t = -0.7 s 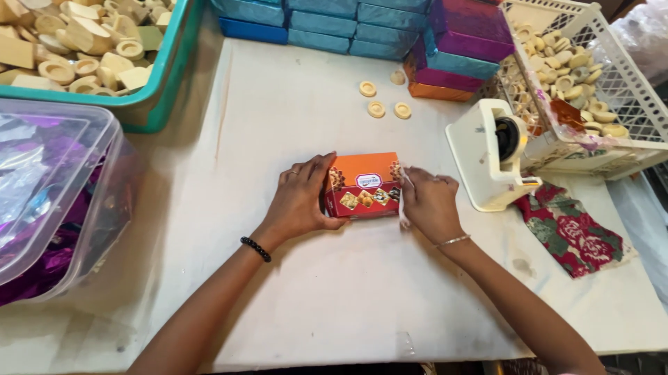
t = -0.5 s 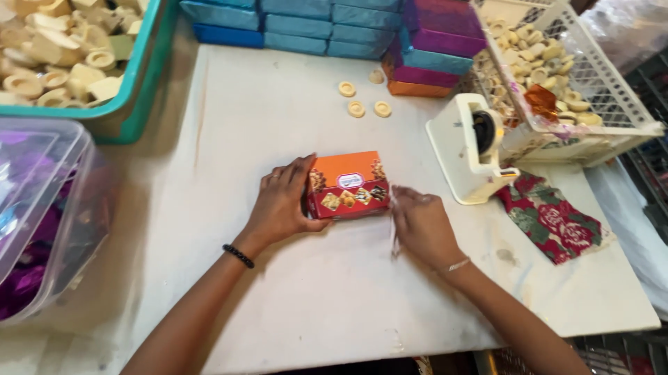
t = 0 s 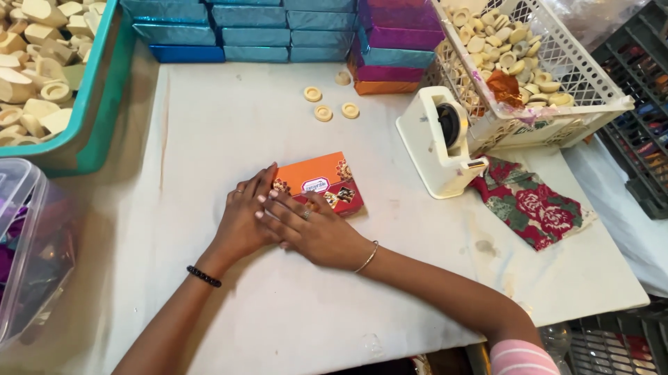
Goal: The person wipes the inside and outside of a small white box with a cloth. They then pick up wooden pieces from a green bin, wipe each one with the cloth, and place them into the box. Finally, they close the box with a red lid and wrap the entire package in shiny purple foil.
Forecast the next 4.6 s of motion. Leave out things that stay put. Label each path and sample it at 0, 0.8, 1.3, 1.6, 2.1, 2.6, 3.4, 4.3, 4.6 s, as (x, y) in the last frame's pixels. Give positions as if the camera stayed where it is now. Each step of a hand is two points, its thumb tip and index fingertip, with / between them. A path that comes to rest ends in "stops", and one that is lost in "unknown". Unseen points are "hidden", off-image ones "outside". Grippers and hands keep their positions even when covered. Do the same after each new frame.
orange and red box: (318, 186) (322, 194) (311, 193) (308, 192) (290, 203) (303, 214) stops
pale pink cloth: (371, 210) (360, 195) (348, 192) (361, 203) (391, 205) hidden hidden hidden (377, 218)
clear plastic container lid: (15, 219) (15, 219) (15, 219) (15, 219) (15, 219) (15, 219) outside outside outside
left hand: (287, 236)/(273, 165) (296, 236)/(274, 167) (294, 235)/(268, 168) (293, 233)/(271, 172) (279, 226)/(274, 185) (250, 230)/(248, 200) outside outside outside
right hand: (285, 244)/(266, 211) (371, 200)/(362, 182) (348, 221)/(350, 183) (369, 221)/(371, 201) (332, 245)/(322, 213) (346, 223)/(333, 199) outside outside (30, 235)/(6, 237)

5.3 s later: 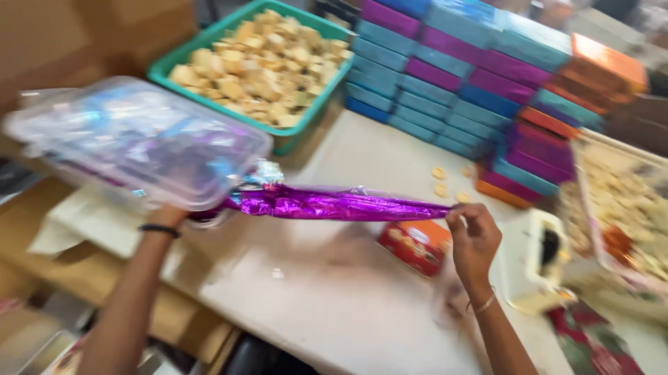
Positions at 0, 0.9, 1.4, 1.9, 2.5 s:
clear plastic container lid: (141, 138) (141, 138) (141, 138) (141, 138) (174, 133)
purple foil sheet: (339, 205) (471, 228) (376, 213) (362, 204) (354, 217)
blue and silver foil sheet: (254, 179) (341, 218) (293, 216) (48, 198) outside
left hand: (204, 181)/(195, 154) (292, 266)/(254, 232) (265, 242)/(271, 219) outside (5, 236)/outside
right hand: (450, 215)/(452, 215) (546, 251)/(562, 226) (396, 246)/(405, 203) (376, 242)/(365, 192) (216, 185)/(201, 154)

